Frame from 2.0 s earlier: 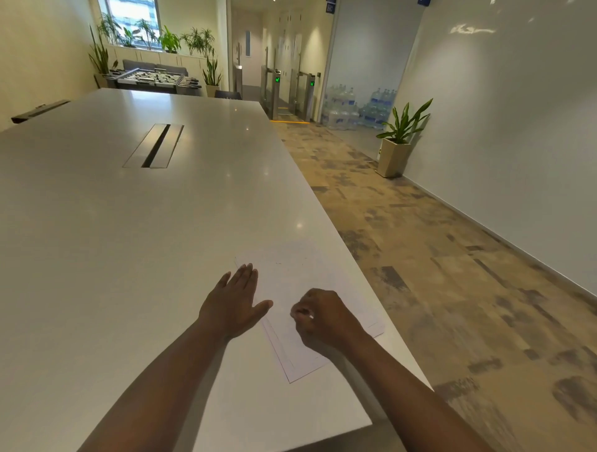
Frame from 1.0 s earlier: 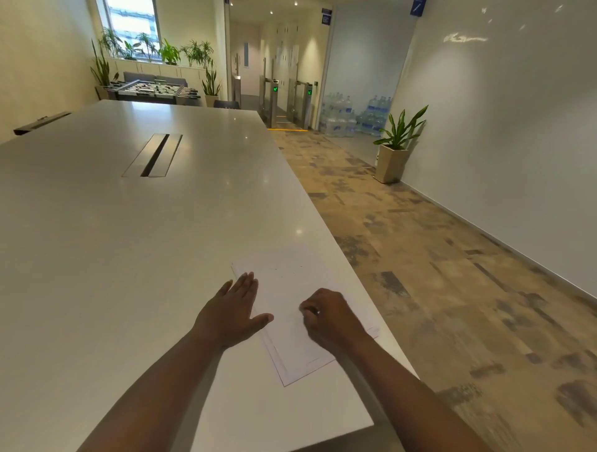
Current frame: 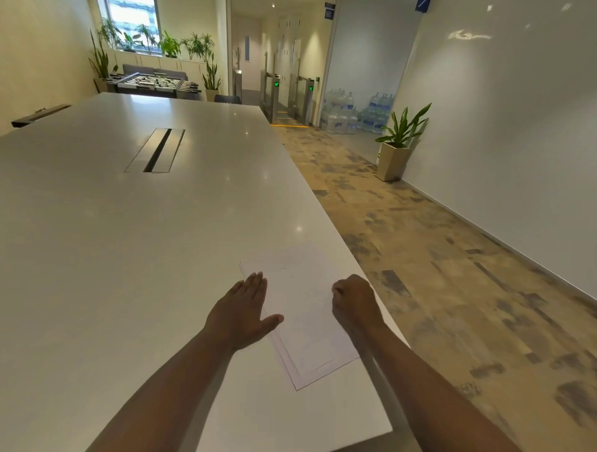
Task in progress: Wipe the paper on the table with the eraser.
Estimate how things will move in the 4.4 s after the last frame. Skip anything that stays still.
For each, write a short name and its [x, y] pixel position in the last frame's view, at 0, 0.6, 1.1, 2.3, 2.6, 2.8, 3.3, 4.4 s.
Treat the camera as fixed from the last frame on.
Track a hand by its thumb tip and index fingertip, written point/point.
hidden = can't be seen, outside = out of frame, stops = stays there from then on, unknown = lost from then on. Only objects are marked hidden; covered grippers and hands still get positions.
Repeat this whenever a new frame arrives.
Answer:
right hand: [345, 298]/[346, 301] [337, 298]/[341, 304] [350, 294]/[351, 294] [343, 292]/[347, 298] [344, 298]/[348, 302] [308, 315]/[305, 327] [325, 308]/[326, 321] [350, 314]/[352, 322]

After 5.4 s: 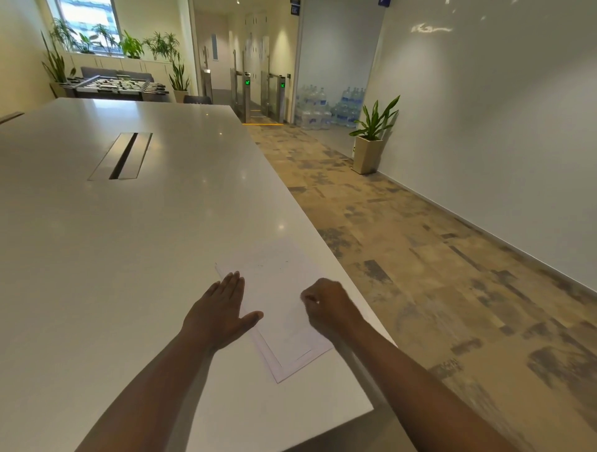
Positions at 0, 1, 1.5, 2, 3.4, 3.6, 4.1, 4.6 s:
small white eraser: hidden hidden hidden [306, 320] [308, 335] [319, 329] [307, 342] [346, 315]
left hand: [258, 311]/[239, 274] [259, 311]/[240, 273] [258, 311]/[239, 273] [259, 311]/[239, 274] [273, 333]/[257, 284] stops
right hand: [318, 301]/[321, 312] [327, 301]/[330, 310] [329, 303]/[332, 313] [304, 319]/[302, 332] [298, 328]/[296, 337] [308, 324]/[304, 330] [296, 342]/[290, 348] [343, 314]/[341, 329]

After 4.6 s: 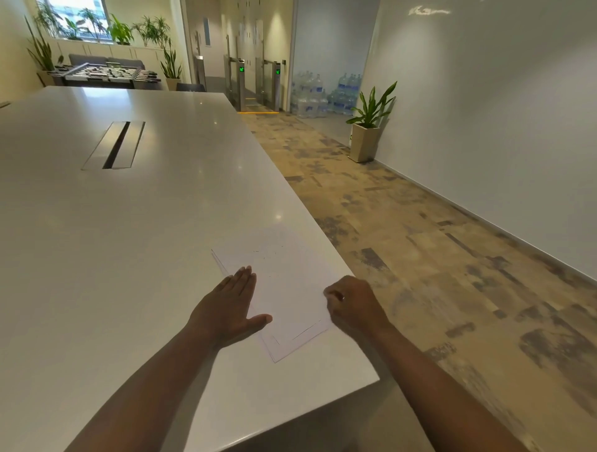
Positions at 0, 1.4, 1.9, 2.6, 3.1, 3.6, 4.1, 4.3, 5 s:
small white eraser: [340, 297] hidden hidden hidden hidden [335, 301] [342, 295] [330, 294] [288, 294]
right hand: [338, 297]/[336, 310] [340, 288]/[342, 296] [329, 283]/[331, 286] [325, 293]/[330, 299] [314, 299]/[317, 312] [332, 302]/[331, 311] [339, 295]/[340, 306] [327, 295]/[331, 302] [284, 293]/[280, 303]

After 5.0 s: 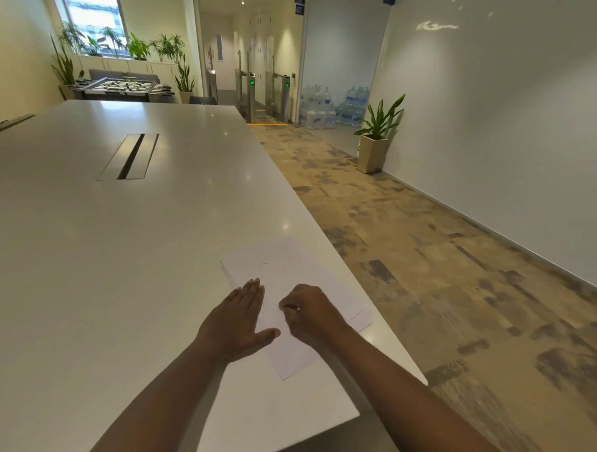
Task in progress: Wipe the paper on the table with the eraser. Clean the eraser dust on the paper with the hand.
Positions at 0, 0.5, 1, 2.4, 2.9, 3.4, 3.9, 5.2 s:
small white eraser: [297, 308] [320, 306] [296, 287] [289, 222] stops
white paper sheets: [285, 293] [285, 293] [285, 293] [300, 289] [300, 293] [283, 297] stops
left hand: [277, 327]/[261, 281] [275, 327]/[259, 281] [288, 292]/[281, 289] [224, 275]/[231, 273] [245, 260]/[238, 260] [233, 265]/[231, 250] [240, 281]/[233, 257] [240, 280]/[233, 256]
right hand: [293, 307]/[288, 318] [313, 304]/[306, 305] [303, 282]/[296, 286] [293, 221]/[295, 216] [320, 257]/[322, 256] [311, 259]/[311, 259] [249, 281]/[255, 263] [294, 260]/[311, 243]

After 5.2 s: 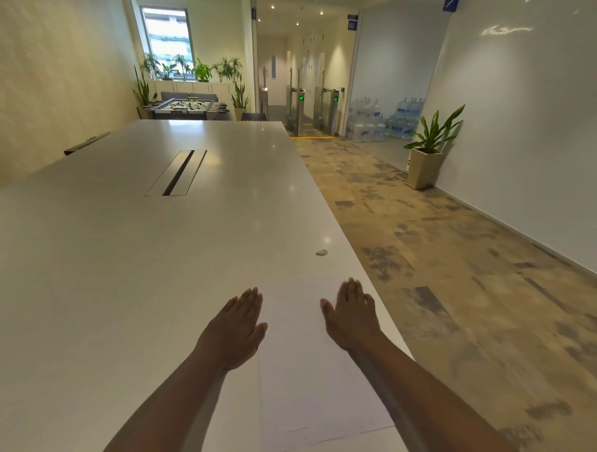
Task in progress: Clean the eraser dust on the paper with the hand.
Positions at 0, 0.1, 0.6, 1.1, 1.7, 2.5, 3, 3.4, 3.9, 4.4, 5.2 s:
white paper sheets: [312, 354] [312, 354] [312, 354] [312, 354] [312, 354] [312, 354] [312, 354] [312, 354] [310, 358] [308, 357] [302, 359]
left hand: [261, 321]/[258, 289] [262, 321]/[258, 289] [262, 322]/[258, 291] [262, 322]/[258, 291] [262, 324]/[258, 292] [261, 324]/[258, 293] [263, 321]/[258, 293] [261, 324]/[258, 293] [257, 323]/[257, 292] [258, 323]/[259, 292] [282, 318]/[275, 289]
right hand: [325, 300]/[346, 280] [300, 302]/[316, 280] [332, 310]/[347, 286] [294, 340]/[303, 309] [279, 376]/[286, 337] [320, 390]/[333, 341] [285, 414]/[292, 362] [349, 364]/[363, 335] [341, 375]/[353, 367] [343, 354]/[354, 336] [314, 322]/[329, 297]

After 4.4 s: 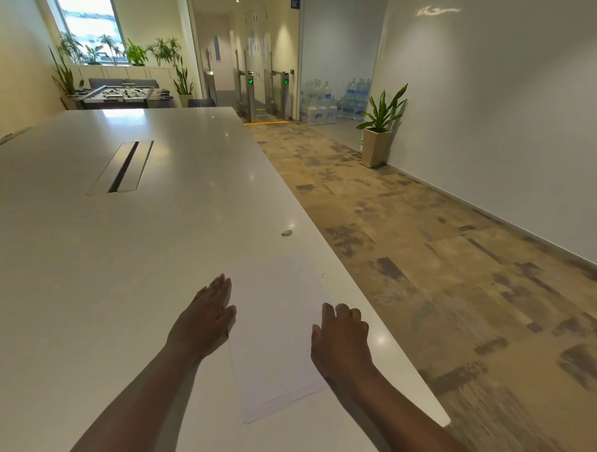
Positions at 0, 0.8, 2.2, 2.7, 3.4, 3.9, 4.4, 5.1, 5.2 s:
left hand: [231, 305]/[228, 277] [255, 297]/[245, 272] [254, 297]/[244, 272] [254, 296]/[244, 272] [255, 298]/[245, 272] [256, 298]/[244, 272] [255, 295]/[242, 276] [266, 292]/[251, 270] [276, 292]/[260, 269]
right hand: [316, 321]/[324, 303] [286, 296]/[298, 272] [314, 297]/[325, 274] [318, 323]/[322, 290] [301, 278]/[316, 257] [283, 301]/[290, 272] [319, 303]/[317, 276] [342, 282]/[322, 274] [340, 283]/[324, 273]

